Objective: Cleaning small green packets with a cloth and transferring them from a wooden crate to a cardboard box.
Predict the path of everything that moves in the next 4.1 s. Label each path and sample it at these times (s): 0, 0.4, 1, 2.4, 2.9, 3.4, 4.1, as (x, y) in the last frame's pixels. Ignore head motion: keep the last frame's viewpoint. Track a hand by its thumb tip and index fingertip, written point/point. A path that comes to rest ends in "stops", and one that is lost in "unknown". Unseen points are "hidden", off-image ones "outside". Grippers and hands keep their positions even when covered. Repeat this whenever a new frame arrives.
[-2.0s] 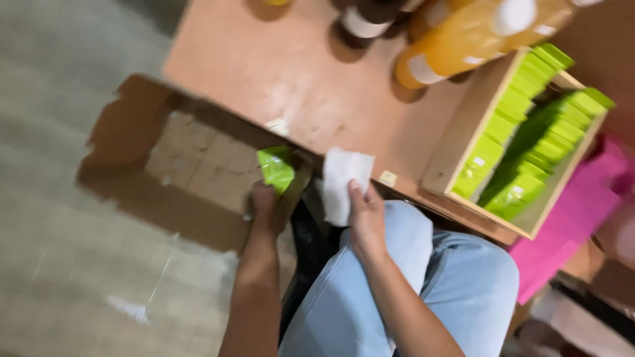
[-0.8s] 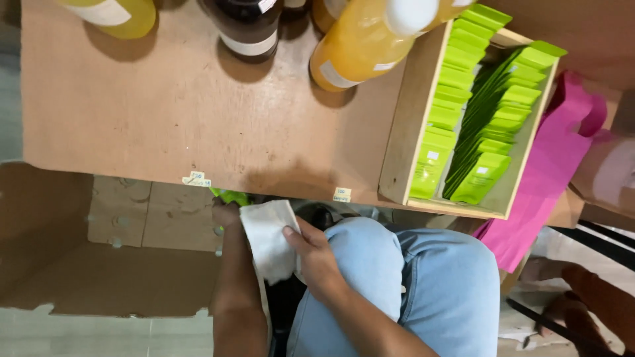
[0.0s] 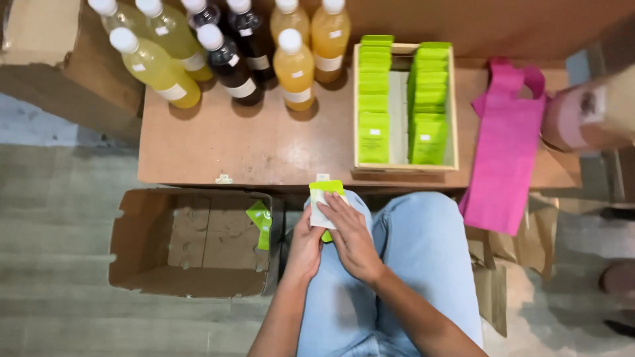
white cloth: (323, 209) (338, 210) (334, 236) (348, 262) (335, 251) (334, 271) (364, 226)
small green packet: (326, 206) (327, 215) (334, 221) (338, 242) (337, 244) (339, 246) (342, 249)
left hand: (330, 217)/(322, 194) (329, 223)/(324, 200) (303, 210)/(330, 200) (329, 219)/(343, 203) (318, 213)/(340, 200) (329, 222)/(345, 207) (329, 221)/(344, 206)
right hand: (330, 227)/(318, 204) (338, 223)/(338, 197) (330, 261)/(321, 232) (345, 295)/(330, 268) (344, 264)/(334, 262) (337, 279)/(336, 277) (362, 236)/(363, 231)

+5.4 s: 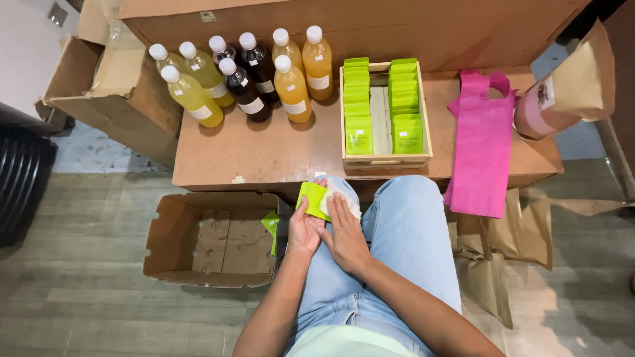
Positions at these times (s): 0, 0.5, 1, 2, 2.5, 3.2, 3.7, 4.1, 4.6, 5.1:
white cloth: (339, 203) (331, 203) (340, 197) (395, 184) (396, 182) (391, 185) (393, 184) (391, 184) (393, 183) (382, 187)
small green packet: (316, 201) (304, 200) (321, 194) (405, 135) (406, 138) (415, 129) (414, 132) (410, 132) (405, 137) (408, 138)
left hand: (303, 188)/(316, 180) (299, 190)/(315, 182) (322, 200)/(318, 186) (400, 143)/(383, 129) (397, 135)/(389, 132) (396, 122)/(397, 105) (409, 145)/(409, 131) (408, 144)/(394, 127) (399, 139)/(381, 125) (386, 176)/(381, 174)
right hand: (318, 228)/(329, 198) (310, 230)/(312, 205) (335, 207)/(345, 188) (409, 174)/(409, 171) (408, 174)/(409, 171) (405, 177)/(405, 174) (404, 173)/(405, 170) (402, 175)/(402, 173) (404, 175)/(403, 172) (402, 163)/(384, 159)

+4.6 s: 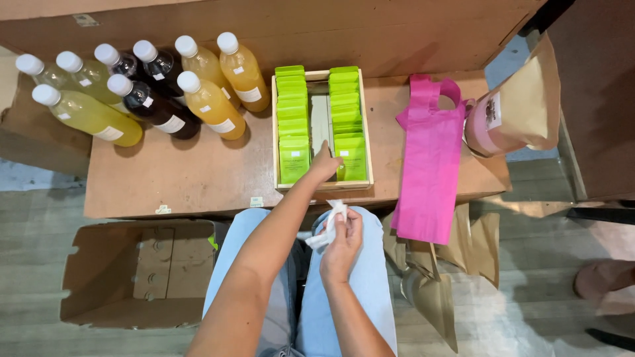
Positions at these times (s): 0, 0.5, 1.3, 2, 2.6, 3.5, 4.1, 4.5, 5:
white cloth: (328, 225) (313, 234) (275, 236) (215, 230) (210, 238) (205, 243) (230, 264) (231, 241) (249, 287)
small green packet: (215, 272) (215, 272) (215, 272) (220, 259) (227, 252) (226, 254) (235, 249) (229, 265) (242, 250)
left hand: (343, 161)/(325, 143) (318, 220)/(314, 215) (157, 238)/(142, 236) (221, 264)/(216, 265) (235, 258)/(221, 261) (229, 251)/(228, 232) (217, 243)/(235, 229) (220, 245)/(240, 231) (236, 247)/(240, 230)
right hand: (341, 215)/(340, 212) (332, 210)/(315, 200) (274, 222)/(273, 219) (214, 218)/(220, 210) (214, 223)/(217, 219) (219, 247)/(208, 232) (223, 293)/(221, 258) (222, 265)/(231, 230) (247, 309)/(237, 282)

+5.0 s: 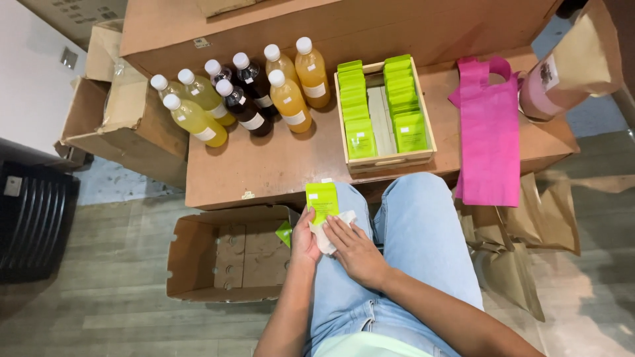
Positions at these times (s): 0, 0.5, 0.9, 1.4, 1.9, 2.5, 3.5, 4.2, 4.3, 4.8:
white cloth: (332, 231) (372, 190) (321, 216) (318, 212) (360, 199) (410, 178) stops
small green packet: (322, 204) (347, 203) (335, 200) (332, 200) (343, 186) (345, 164) (409, 129) (410, 129) (408, 128) (409, 135)
left hand: (314, 207)/(315, 196) (340, 205)/(336, 192) (302, 209)/(321, 200) (296, 207)/(321, 194) (348, 206)/(336, 188) (343, 181)/(338, 179) (412, 137)/(389, 127) (407, 145)/(388, 121) (416, 145)/(387, 120) (393, 84)/(387, 90)
right hand: (332, 250)/(322, 226) (354, 204)/(355, 192) (322, 240)/(316, 215) (316, 238)/(308, 211) (358, 201)/(356, 199) (414, 180)/(399, 179) stops

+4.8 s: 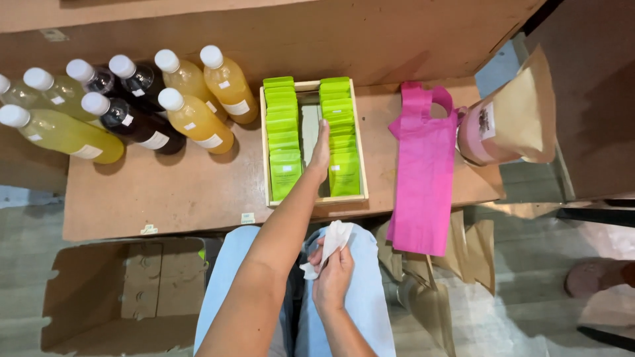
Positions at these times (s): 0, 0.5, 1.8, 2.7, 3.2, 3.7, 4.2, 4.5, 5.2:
white cloth: (330, 246) (326, 228) (188, 231) (163, 218) (158, 219) (178, 213) (259, 238) (252, 259) (243, 270)
small green packet: (202, 254) (202, 254) (202, 254) (201, 257) (202, 258) (134, 278) (252, 268) stops
left hand: (323, 120)/(321, 118) (257, 190)/(253, 183) (194, 284)/(197, 305) (217, 259)/(200, 276) (220, 260)/(210, 263) (155, 277)/(144, 267) (260, 279)/(251, 236) (240, 259)/(264, 246) (222, 263)/(249, 245)
right hand: (338, 241)/(319, 243) (321, 236)/(329, 223) (195, 229)/(197, 231) (168, 212)/(171, 209) (164, 214)/(167, 211) (189, 207)/(186, 203) (276, 251)/(268, 233) (241, 291)/(244, 256) (242, 305)/(232, 274)

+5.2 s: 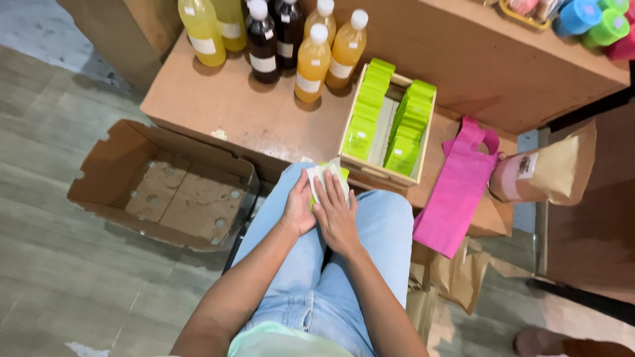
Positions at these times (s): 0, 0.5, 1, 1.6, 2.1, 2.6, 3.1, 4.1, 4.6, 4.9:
white cloth: (326, 178) (324, 196) (365, 196) (313, 174) (332, 184) (361, 199) (365, 195) (350, 206) (358, 196) (336, 199)
small green packet: (328, 185) (323, 181) (351, 185) (333, 191) (315, 185) (342, 191) (341, 194) (342, 178) (351, 198) (357, 192)
left hand: (306, 169)/(330, 166) (311, 172)/(324, 165) (337, 182)/(328, 159) (309, 176)/(331, 167) (311, 169)/(329, 163) (346, 192)/(343, 185) (340, 192)/(333, 189) (340, 195)/(337, 179) (349, 206)/(349, 188) (344, 215)/(348, 201)
right hand: (314, 205)/(315, 179) (310, 222)/(315, 196) (352, 194)/(367, 180) (297, 207)/(304, 177) (310, 210)/(329, 184) (346, 192)/(348, 193) (353, 191)/(357, 195) (348, 198)/(355, 194) (354, 193)/(374, 174) (328, 203)/(366, 173)

